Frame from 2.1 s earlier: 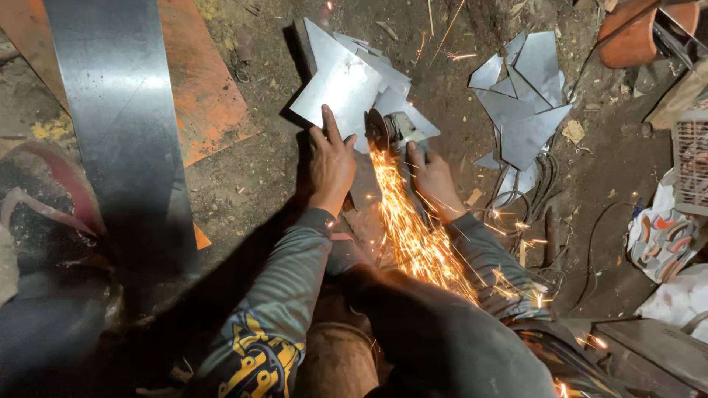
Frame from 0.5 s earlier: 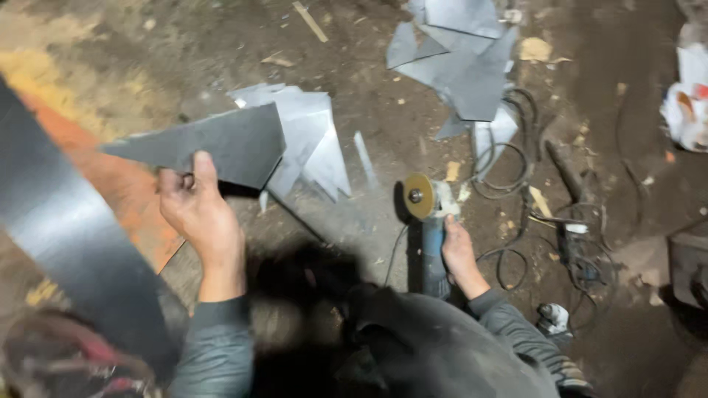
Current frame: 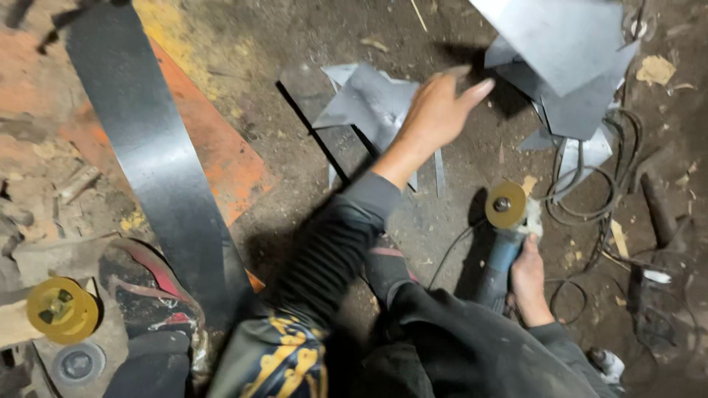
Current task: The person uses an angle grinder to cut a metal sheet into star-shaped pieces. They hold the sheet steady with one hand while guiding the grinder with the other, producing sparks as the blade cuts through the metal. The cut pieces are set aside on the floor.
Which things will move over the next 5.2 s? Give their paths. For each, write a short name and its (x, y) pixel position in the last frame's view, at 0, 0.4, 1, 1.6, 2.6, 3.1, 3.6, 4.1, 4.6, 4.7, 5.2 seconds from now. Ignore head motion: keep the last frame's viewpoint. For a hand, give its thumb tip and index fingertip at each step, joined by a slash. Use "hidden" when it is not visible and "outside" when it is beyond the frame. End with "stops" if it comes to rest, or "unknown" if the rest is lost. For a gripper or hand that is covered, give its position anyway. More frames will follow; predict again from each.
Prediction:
angle grinder: (507, 238) (497, 240) (467, 231) (459, 224) (450, 199) (450, 199) (446, 193) (447, 185) (442, 181) stops
star-shaped metal sheet: (368, 103) (390, 107) (354, 125) (364, 131) (364, 142) (362, 139) stops
kite-shaped metal piece: (559, 35) (591, 107) stops
left hand: (470, 83)/(460, 68) (370, 88)/(357, 84) (347, 156)/(347, 161) (375, 189)/(355, 161) (380, 190)/(361, 168) (369, 187)/(360, 169) (369, 188)/(362, 169) (374, 186)/(361, 169) (374, 187)/(361, 170) (375, 188)/(361, 171) (382, 189)/(362, 171)
right hand: (532, 236)/(508, 239) (527, 237)/(501, 244) (485, 223)/(480, 226) (466, 214)/(469, 214) (457, 204)/(459, 206) (454, 201)/(457, 207) (453, 197)/(457, 201) (452, 189)/(460, 205) (452, 188)/(458, 203) stops

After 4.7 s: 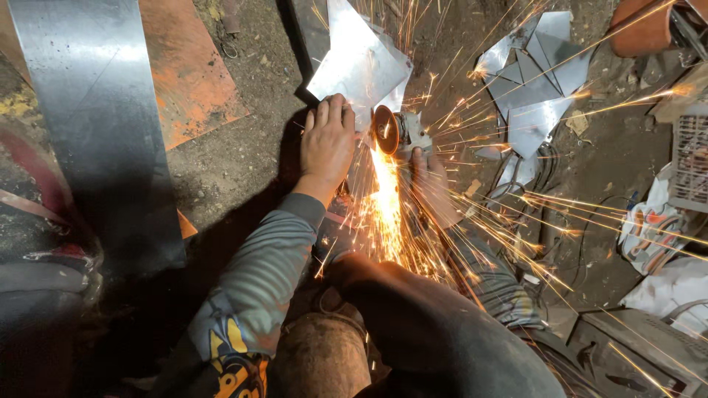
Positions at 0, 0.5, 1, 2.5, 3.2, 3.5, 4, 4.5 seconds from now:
angle grinder: (409, 149) (409, 146) (410, 144) (406, 132) (408, 126) (408, 127) (407, 120) (407, 117)
right hand: (418, 156)/(415, 174) (418, 153)/(415, 171) (417, 149)/(414, 165) (414, 135)/(412, 150) (412, 129)/(415, 151) (414, 127)/(413, 137) (412, 123)/(412, 143) (412, 120)/(409, 132)

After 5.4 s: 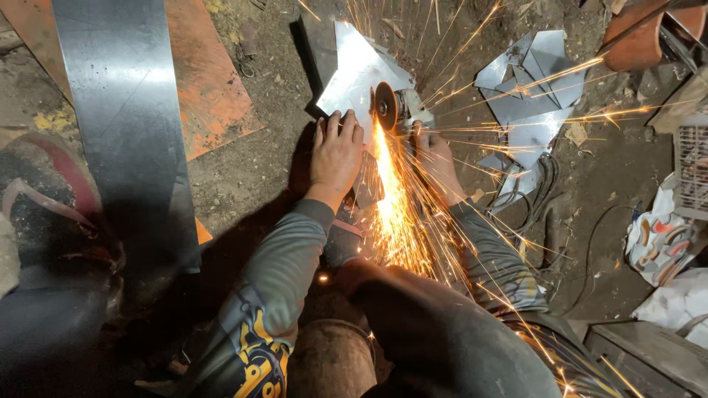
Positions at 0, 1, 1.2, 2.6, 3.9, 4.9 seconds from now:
angle grinder: (410, 124) (410, 122) (410, 120) (406, 112) (406, 110) (405, 103)
right hand: (416, 126)/(414, 141) (416, 130)/(415, 124) (416, 127)/(414, 136) (413, 116)/(412, 129) (414, 110)/(415, 120) (413, 103)/(419, 113)

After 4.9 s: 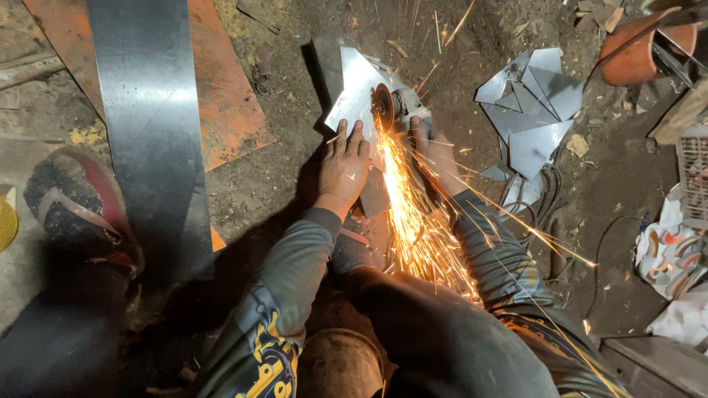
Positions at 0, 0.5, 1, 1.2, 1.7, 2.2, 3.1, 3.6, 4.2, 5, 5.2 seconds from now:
angle grinder: (409, 122) (412, 122) (469, 209) (472, 225) (467, 232) (461, 234) (427, 218) (429, 212) (429, 210) (428, 202) (428, 200)
star-shaped metal sheet: (360, 96) (359, 106) (385, 99) (393, 111) (402, 112) (401, 128) (401, 143) stops
left hand: (371, 159)/(360, 144) (369, 165)/(361, 146) (390, 123)/(387, 123) (396, 70)/(394, 70) (385, 69)/(385, 68) (368, 129)/(362, 126) (369, 153)/(335, 143) (371, 153)/(341, 145) stops
right hand: (417, 121)/(423, 131) (420, 121)/(425, 133) (493, 194)/(480, 211) (495, 217)/(479, 231) (490, 223)/(475, 240) (481, 224)/(467, 238) (436, 209)/(441, 217) (433, 203)/(437, 205) (435, 203)/(442, 214) (433, 198)/(436, 201) (433, 194)/(433, 198)

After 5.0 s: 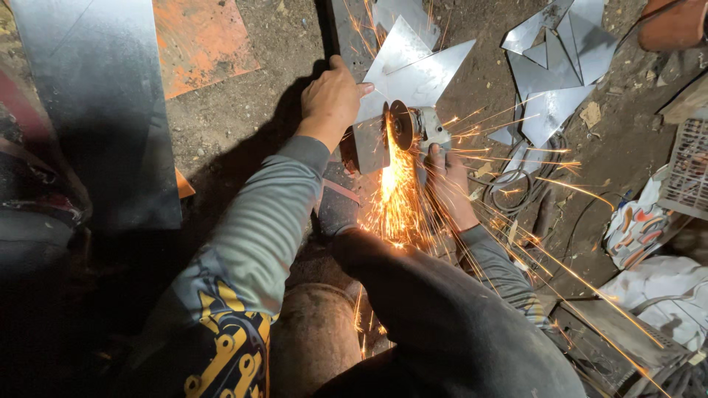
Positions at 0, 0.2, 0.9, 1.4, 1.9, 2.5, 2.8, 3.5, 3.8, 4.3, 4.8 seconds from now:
angle grinder: (426, 153) (427, 150) (426, 146) (426, 142) (425, 143) (425, 136) (425, 133) (424, 135) (422, 130) (423, 130) (421, 122)
star-shaped metal sheet: (406, 75) (407, 75) (406, 73) (407, 71) (405, 71) (405, 68) (405, 68) (406, 66) (405, 64) stops
right hand: (434, 149)/(433, 151) (434, 146)/(431, 148) (433, 141)/(429, 158) (434, 139)/(429, 153) (431, 139)/(428, 151) (430, 132)/(428, 145) (431, 129)/(429, 138) (431, 130)/(428, 134) (431, 129)/(428, 133) (429, 126)/(425, 132) (429, 120)/(425, 129)

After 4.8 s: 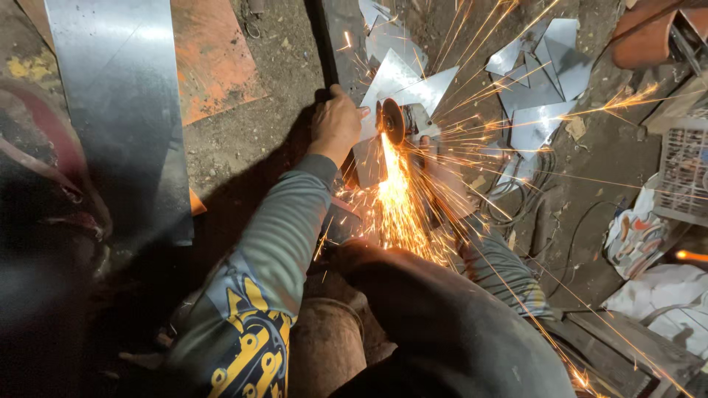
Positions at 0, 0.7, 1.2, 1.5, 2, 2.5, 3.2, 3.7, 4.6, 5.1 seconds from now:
angle grinder: (417, 144) (416, 145) (417, 140) (417, 139) (418, 162) (444, 198) (446, 204) (442, 204) (444, 208) (445, 195)
star-shaped metal sheet: (398, 90) (401, 89) (401, 89) (401, 89) (385, 94) (374, 101) outside outside outside hidden
triangular metal piece: hidden hidden hidden hidden (416, 79) (416, 79) (416, 79) (419, 68) (422, 50) (399, 52)
left hand: (367, 109)/(338, 97) (368, 109)/(340, 96) (369, 112)/(339, 94) (368, 110)/(339, 96) (366, 112)/(337, 98) (365, 118)/(358, 124) (408, 81)/(405, 53) (412, 87)/(403, 61) (414, 29)/(404, 20) (380, 39)/(377, 30)
right hand: (425, 141)/(422, 150) (423, 145)/(422, 144) (423, 139)/(425, 154) (424, 137)/(422, 151) (431, 148)/(429, 166) (465, 188)/(452, 205) (470, 195)/(450, 208) (466, 196)/(446, 209) (469, 198)/(446, 209) (467, 188)/(449, 204)

